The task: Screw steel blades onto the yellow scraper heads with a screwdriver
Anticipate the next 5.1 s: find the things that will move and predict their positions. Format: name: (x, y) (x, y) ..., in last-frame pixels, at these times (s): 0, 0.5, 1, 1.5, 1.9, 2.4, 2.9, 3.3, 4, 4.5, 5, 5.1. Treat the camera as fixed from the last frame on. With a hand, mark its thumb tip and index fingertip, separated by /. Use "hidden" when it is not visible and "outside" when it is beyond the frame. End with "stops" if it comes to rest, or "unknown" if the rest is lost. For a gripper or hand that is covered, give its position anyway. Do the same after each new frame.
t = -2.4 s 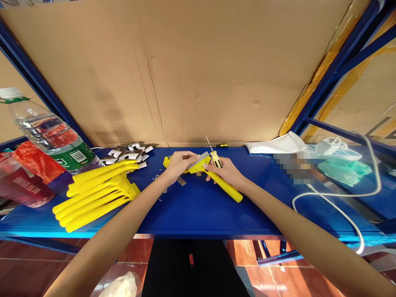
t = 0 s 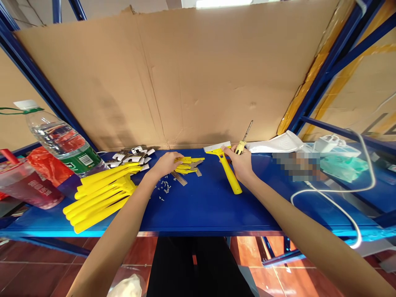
yellow scraper handle: (228, 172) (228, 173) (229, 173) (227, 178) (224, 181) stops
yellow and black screwdriver: (241, 146) (238, 147) (237, 147) (231, 150) (226, 153) (227, 152) (223, 153) stops
steel scraper blade: (217, 146) (215, 149) (214, 149) (210, 155) hidden hidden hidden hidden hidden hidden hidden hidden
yellow clamp plate: hidden (183, 159) (189, 146) (197, 149) (202, 157) (204, 158) stops
left hand: (182, 161)/(184, 160) (181, 159)/(186, 160) (186, 145)/(184, 144) (195, 152)/(192, 147) (205, 159)/(204, 154) (207, 162)/(206, 158) (206, 162)/(207, 159) (207, 164)/(209, 162) (206, 165)/(207, 161) (206, 166)/(207, 162) (208, 169)/(209, 158) (208, 168)/(209, 158)
right hand: (218, 146)/(233, 154) (217, 148)/(232, 154) (216, 149)/(230, 155) (210, 155)/(224, 158) (206, 158)/(219, 161) (208, 157)/(219, 160) (208, 160)/(214, 161) (205, 162)/(214, 161) stops

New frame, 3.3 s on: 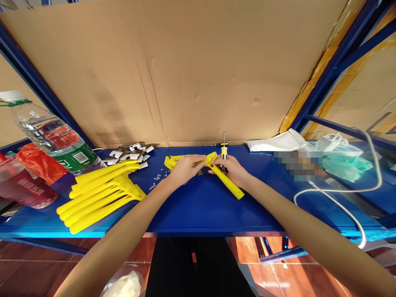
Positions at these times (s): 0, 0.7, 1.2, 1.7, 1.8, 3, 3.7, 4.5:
yellow clamp plate: (207, 158) (206, 159) (206, 159) (207, 159) (207, 158) (207, 158) (210, 153) (211, 150)
left hand: (209, 163)/(210, 160) (207, 163)/(208, 159) (207, 164)/(208, 160) (209, 167)/(210, 156) (210, 166)/(210, 156) (208, 165)/(205, 159) (209, 158)/(209, 153) (204, 149)/(202, 151)
right hand: (206, 161)/(216, 160) (206, 161)/(215, 160) (205, 161)/(214, 161) (205, 159)/(216, 160) (205, 159)/(215, 160) (208, 159)/(216, 158) (209, 160)/(224, 159) (209, 153)/(213, 154)

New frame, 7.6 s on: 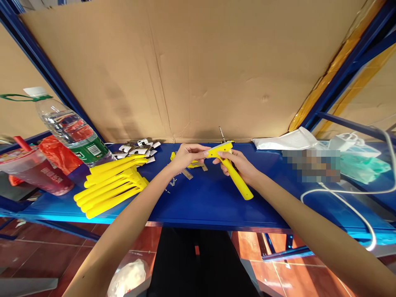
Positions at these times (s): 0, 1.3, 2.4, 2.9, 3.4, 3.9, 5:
yellow scraper handle: (235, 177) (233, 174) (232, 176) (232, 177) (228, 183) (229, 185) (230, 177)
yellow and black screwdriver: (225, 146) (225, 143) (222, 145) (222, 146) (213, 152) (212, 153) (223, 145)
steel scraper blade: (220, 145) (218, 147) (216, 149) (216, 150) (211, 155) (211, 155) hidden
yellow clamp plate: (220, 150) (219, 150) (218, 152) (217, 153) (212, 158) (211, 159) (218, 151)
left hand: (212, 154)/(211, 150) (169, 161)/(167, 160) (165, 172)/(166, 170) (175, 161)/(174, 161) (204, 165)/(201, 164) (204, 168)/(201, 162) (170, 169)/(170, 168)
right hand: (215, 154)/(216, 154) (216, 154)/(220, 154) (215, 156)/(217, 157) (215, 156)/(216, 158) (205, 163)/(211, 164) (204, 166)/(210, 167) (213, 154)/(217, 155)

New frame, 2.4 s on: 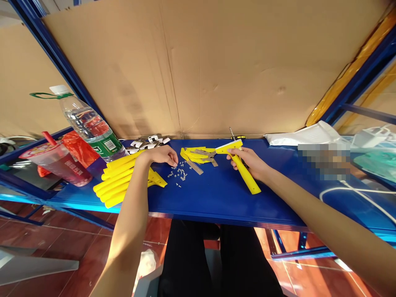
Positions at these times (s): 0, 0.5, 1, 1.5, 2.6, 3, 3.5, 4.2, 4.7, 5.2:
yellow scraper handle: (244, 172) (244, 173) (241, 179) (242, 181) (242, 172) (244, 172) (243, 176) (235, 184) stops
yellow and black screwdriver: (234, 140) (234, 141) (225, 147) (224, 148) (235, 140) (235, 139) (230, 144) (218, 153) (220, 160) (225, 161)
steel scraper blade: (228, 144) (227, 146) (222, 150) (222, 150) hidden hidden hidden hidden hidden hidden
yellow clamp plate: (229, 148) (228, 148) (223, 153) (223, 154) (230, 146) (230, 145) (226, 150) (218, 159) (215, 162) (215, 163)
left hand: (176, 167)/(176, 165) (186, 157)/(184, 156) (216, 160)/(212, 159) (215, 163)/(212, 157) (181, 164)/(180, 163) (182, 167)/(183, 164) (200, 155)/(197, 152) (225, 160)/(219, 160) (222, 161)/(218, 155) (223, 158)/(218, 157)
right hand: (226, 151)/(228, 152) (226, 152)/(227, 153) (216, 158)/(222, 160) (216, 161)/(221, 162) (225, 149)/(229, 151) (226, 149)/(230, 150) (220, 155)/(227, 156) (211, 166)/(217, 168) stops

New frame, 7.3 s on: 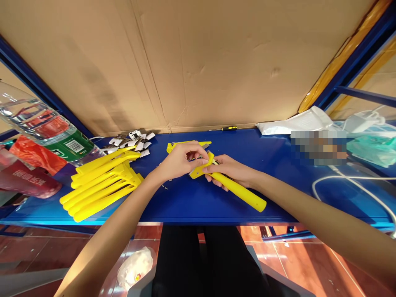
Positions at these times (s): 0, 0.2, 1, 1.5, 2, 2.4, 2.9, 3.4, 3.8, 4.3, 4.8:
yellow scraper handle: (234, 186) (234, 187) (234, 187) (235, 188) (235, 188) (236, 188) (235, 188) (227, 162) (235, 151) (225, 130) (183, 127)
yellow and black screwdriver: (215, 163) (215, 162) (215, 163) (215, 163) (215, 163) (215, 165) (215, 164) (234, 137) (251, 128) (247, 127) (236, 132)
steel scraper blade: hidden hidden hidden hidden hidden (193, 175) (193, 173) (225, 127) (240, 118) (217, 105) (191, 90)
yellow clamp plate: (202, 167) (202, 167) (202, 168) (203, 169) (202, 169) (202, 171) (201, 170) (225, 132) (239, 124) (236, 120) (190, 97)
left hand: (214, 162)/(208, 162) (214, 162)/(207, 162) (208, 161)/(205, 165) (209, 163)/(208, 166) (210, 162)/(206, 165) (211, 166)/(207, 166) (211, 162)/(205, 162) (223, 152)/(227, 136) (234, 145)/(240, 125) (216, 145)/(234, 123) (194, 128)/(186, 97)
right hand: (200, 173)/(205, 173) (200, 173)/(205, 173) (200, 174)/(206, 173) (201, 171)/(206, 175) (199, 172)/(205, 175) (200, 175)/(202, 177) (200, 174)/(205, 176) (220, 136)/(222, 141) (239, 124)/(236, 130) (232, 132)/(229, 128) (223, 132)/(221, 134)

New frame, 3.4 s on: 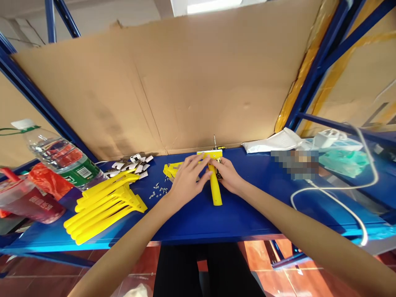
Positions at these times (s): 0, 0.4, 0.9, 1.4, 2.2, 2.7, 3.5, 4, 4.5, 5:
yellow scraper handle: (214, 180) (220, 170) (210, 153) (176, 152) (163, 155) (154, 153) (161, 157) stops
yellow and black screwdriver: (218, 158) (230, 150) (226, 151) (220, 154) (211, 160) (193, 167) (191, 162) (183, 166) stops
steel scraper blade: (210, 151) (222, 143) (202, 134) (180, 125) (172, 125) (149, 131) (160, 137) stops
yellow clamp plate: (210, 155) (221, 147) (218, 145) (180, 130) (171, 131) (150, 135) (160, 140) stops
left hand: (209, 172)/(213, 158) (220, 165)/(224, 148) (206, 165)/(217, 147) (184, 154)/(178, 129) (167, 161)/(164, 126) (158, 150)/(145, 133) (165, 155)/(155, 137) stops
right hand: (205, 159)/(210, 162) (219, 149)/(220, 152) (213, 156)/(213, 152) (208, 155)/(209, 155) (209, 155)/(214, 162) (194, 166)/(202, 159) (187, 160)/(194, 151) (183, 165)/(191, 159) stops

